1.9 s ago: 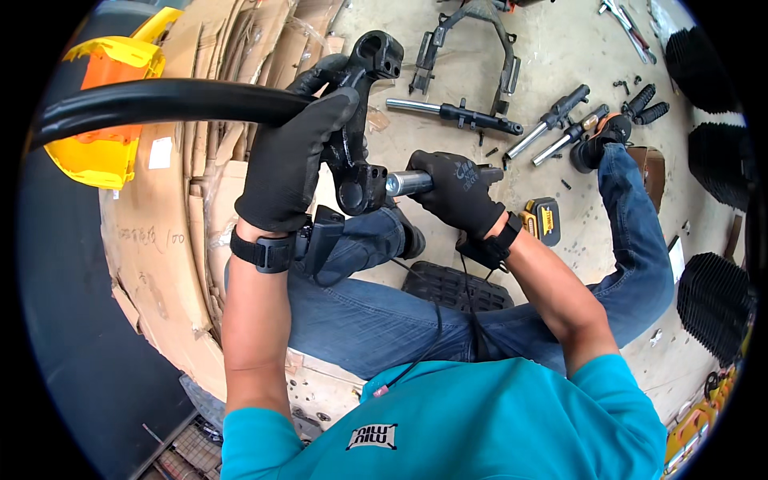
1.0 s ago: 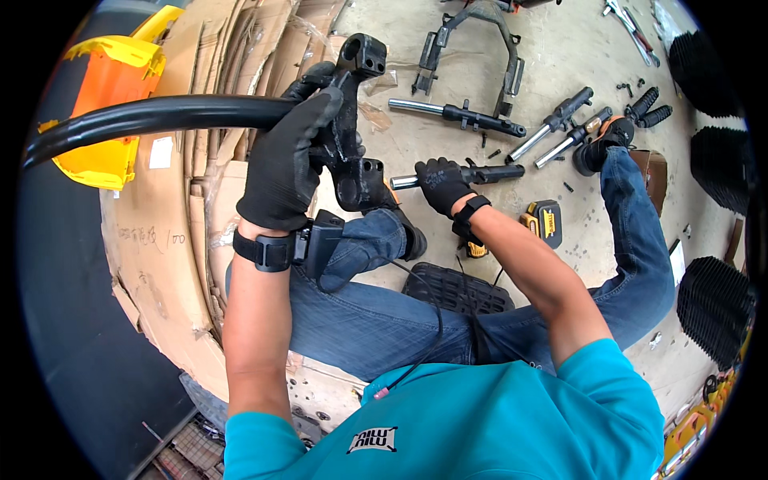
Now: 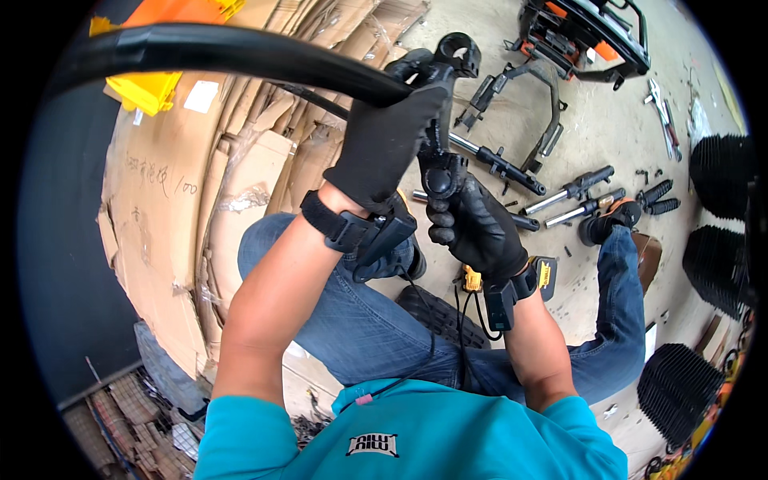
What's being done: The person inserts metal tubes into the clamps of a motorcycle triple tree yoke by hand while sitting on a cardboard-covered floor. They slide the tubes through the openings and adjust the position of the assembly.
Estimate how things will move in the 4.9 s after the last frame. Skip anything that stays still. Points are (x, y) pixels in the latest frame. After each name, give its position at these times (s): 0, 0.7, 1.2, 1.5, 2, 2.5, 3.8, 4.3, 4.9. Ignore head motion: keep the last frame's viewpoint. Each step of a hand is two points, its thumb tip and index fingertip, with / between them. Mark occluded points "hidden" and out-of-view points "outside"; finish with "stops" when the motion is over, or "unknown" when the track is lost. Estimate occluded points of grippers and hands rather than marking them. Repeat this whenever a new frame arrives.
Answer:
glossy black triple tree yoke: (402, 94) (395, 101) (396, 100) (391, 103) (377, 126) (373, 90) (401, 64) (409, 66) (409, 66)
dusty triple tree yoke with bearing ring: (322, 102) (322, 102) (322, 102) (322, 102) (322, 102) (322, 102) (322, 102) (322, 102) (357, 113)
small round black cap: (439, 181) (425, 175) (425, 174) hidden hidden hidden hidden hidden hidden
left hand: (438, 93)/(439, 78) (440, 100)/(430, 76) (428, 100)/(423, 104) (430, 105)/(427, 99) (405, 124)/(414, 127) (392, 88)/(397, 94) (416, 77)/(403, 83) (371, 138)/(358, 137) (355, 112)/(353, 118)
right hand: (473, 179)/(435, 179) (469, 160)/(423, 173) (418, 192)/(431, 159) (437, 180)/(438, 160) (490, 200)/(483, 186) (511, 230)/(506, 228) (516, 270)/(513, 262) stops

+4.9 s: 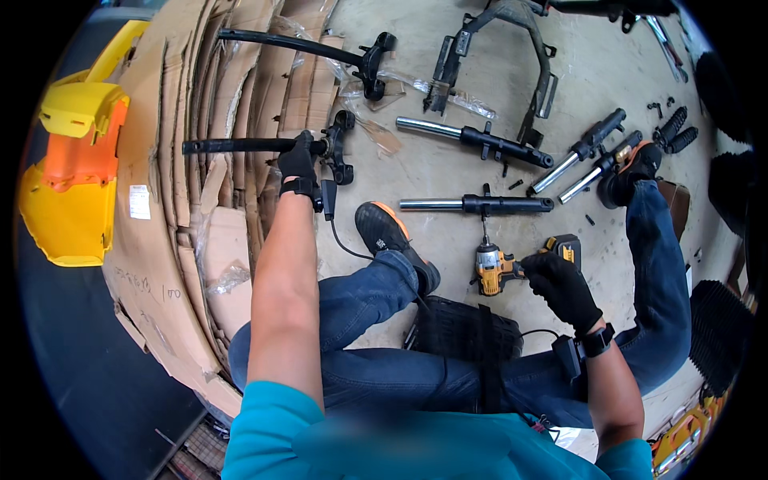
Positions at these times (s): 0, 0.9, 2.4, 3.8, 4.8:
dusty triple tree yoke with bearing ring: (300, 146) (303, 324) (209, 249) (178, 350) (186, 259)
chrome and black fork tube: (478, 205) (478, 205) (486, 194) (459, 255) (431, 287)
left hand: (306, 131)/(308, 135) (209, 198)/(230, 158) (155, 214)/(164, 168) (130, 193)/(170, 159) (111, 181)/(164, 153)
right hand: (534, 279)/(527, 266) (442, 235)/(441, 228) (476, 205)/(472, 194) (418, 288)/(428, 264) (404, 326)/(421, 293)

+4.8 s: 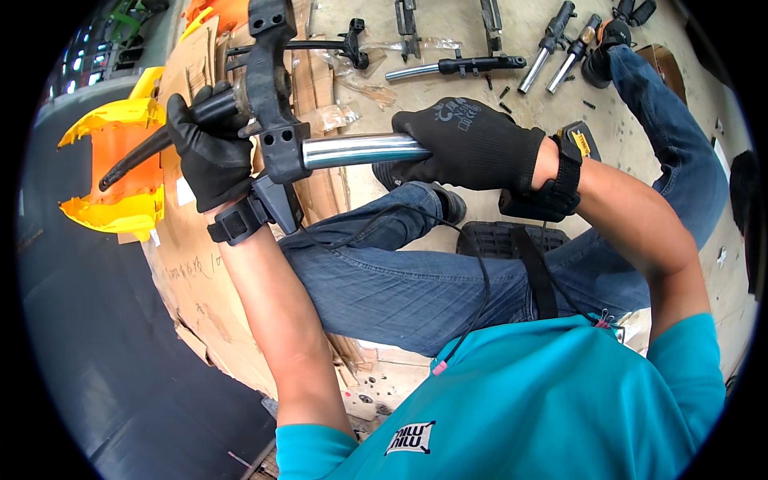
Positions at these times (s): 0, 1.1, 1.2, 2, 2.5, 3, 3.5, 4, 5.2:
dusty triple tree yoke with bearing ring: (222, 108) (253, 137) (259, 132) (286, 89) (280, 87) (284, 97) (254, 137) (263, 136) (249, 136)
chrome and black fork tube: (426, 146) (395, 148) (395, 145) (410, 133) (411, 132) (406, 141) (418, 176) (426, 186) (406, 158)
left hand: (173, 103)/(209, 88) (218, 118)/(231, 121) (226, 114)/(238, 117) (229, 85)/(252, 86) (248, 70)/(253, 89) (213, 80)/(229, 108) (174, 116)/(182, 156) (181, 111)/(190, 159) (166, 124)/(187, 163)
right hand: (404, 172)/(415, 147) (371, 165)/(372, 155) (373, 163)/(373, 152) (398, 154)/(390, 141) (399, 146)/(393, 136) (388, 155)/(385, 143) (396, 200)/(399, 189) (405, 208)/(404, 198) (383, 179)/(375, 167)

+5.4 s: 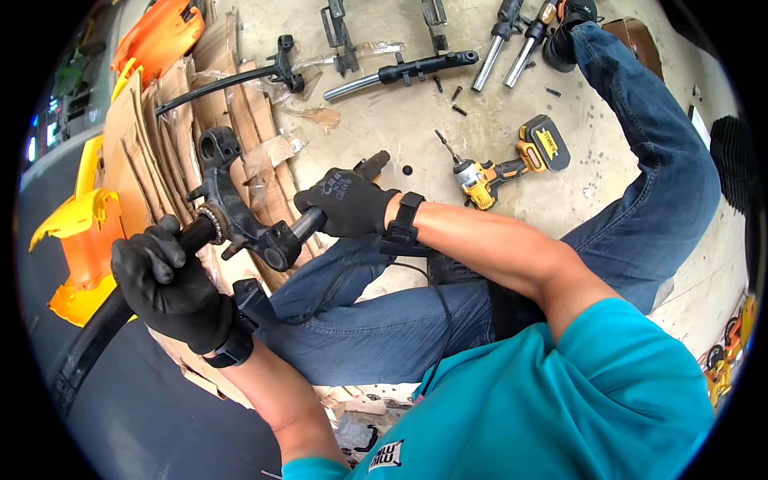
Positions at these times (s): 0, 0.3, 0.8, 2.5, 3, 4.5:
dusty triple tree yoke with bearing ring: (194, 235) (208, 203) (212, 209) (218, 231) (216, 228) (140, 284)
chrome and black fork tube: (340, 197) (343, 189) (345, 167) (342, 204) (344, 195) (372, 213)
left hand: (118, 251)/(154, 273) (137, 205)/(170, 226) (146, 207)/(172, 217) (169, 231)/(186, 236) (186, 250)/(182, 219) (190, 293)/(199, 257)
right hand: (319, 220)/(314, 212) (323, 207)/(316, 198) (267, 247)/(252, 147) (290, 259)/(276, 203) (329, 218)/(330, 208) (476, 209)/(460, 175)

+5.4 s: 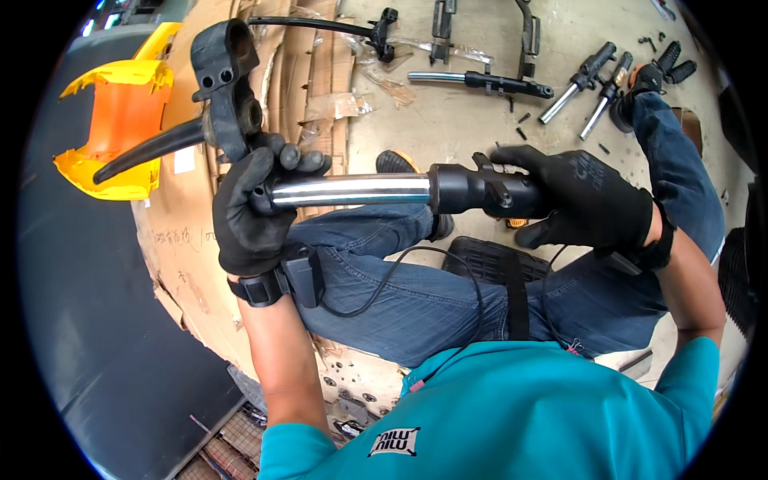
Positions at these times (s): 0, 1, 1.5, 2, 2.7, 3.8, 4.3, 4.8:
dusty triple tree yoke with bearing ring: (202, 130) (271, 89) (290, 116) (296, 117) (336, 123) (370, 125) (379, 106) (395, 109)
chrome and black fork tube: (442, 190) (418, 193) (434, 210) (448, 195) (476, 227) (495, 227) (496, 215) (495, 220)
left hand: (258, 155)/(280, 144) (352, 157)/(375, 148) (384, 187)/(397, 181) (393, 172)/(401, 164) (420, 207)/(432, 197) (456, 188)/(458, 198) (456, 189)/(459, 194) (468, 196)/(464, 200)
right hand: (532, 229)/(508, 165) (382, 228)/(409, 207) (412, 237)/(429, 226) (420, 217)/(422, 193) (444, 255)/(440, 232) (462, 253)/(472, 228) (461, 247)/(472, 225) (455, 245)/(452, 218)

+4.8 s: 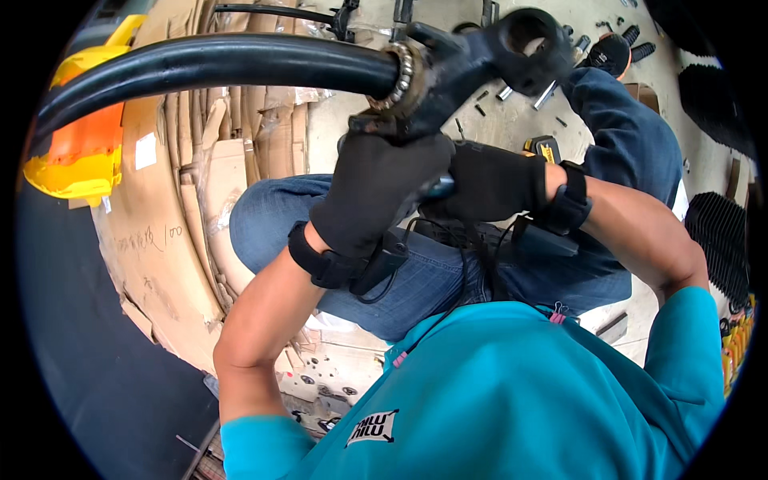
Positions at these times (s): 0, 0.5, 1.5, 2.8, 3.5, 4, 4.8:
dusty triple tree yoke with bearing ring: (372, 73) (387, 7) (323, 8) (296, 69) (189, 111) (258, 96) (283, 91)
chrome and black fork tube: (466, 184) (469, 171) (444, 141) (435, 174) (466, 129) (485, 130) (481, 127)
left hand: (445, 151)/(440, 157) (373, 91)/(421, 73) (422, 136)/(406, 86) (363, 131)/(361, 124) (249, 129)/(277, 120) (262, 131)/(294, 133) (283, 117)/(320, 121)
right hand: (429, 210)/(422, 187) (421, 202)/(411, 180) (397, 167)/(392, 147) (398, 216)/(400, 200) (416, 145)/(411, 129) (437, 137)/(436, 135) (466, 93)/(466, 90)

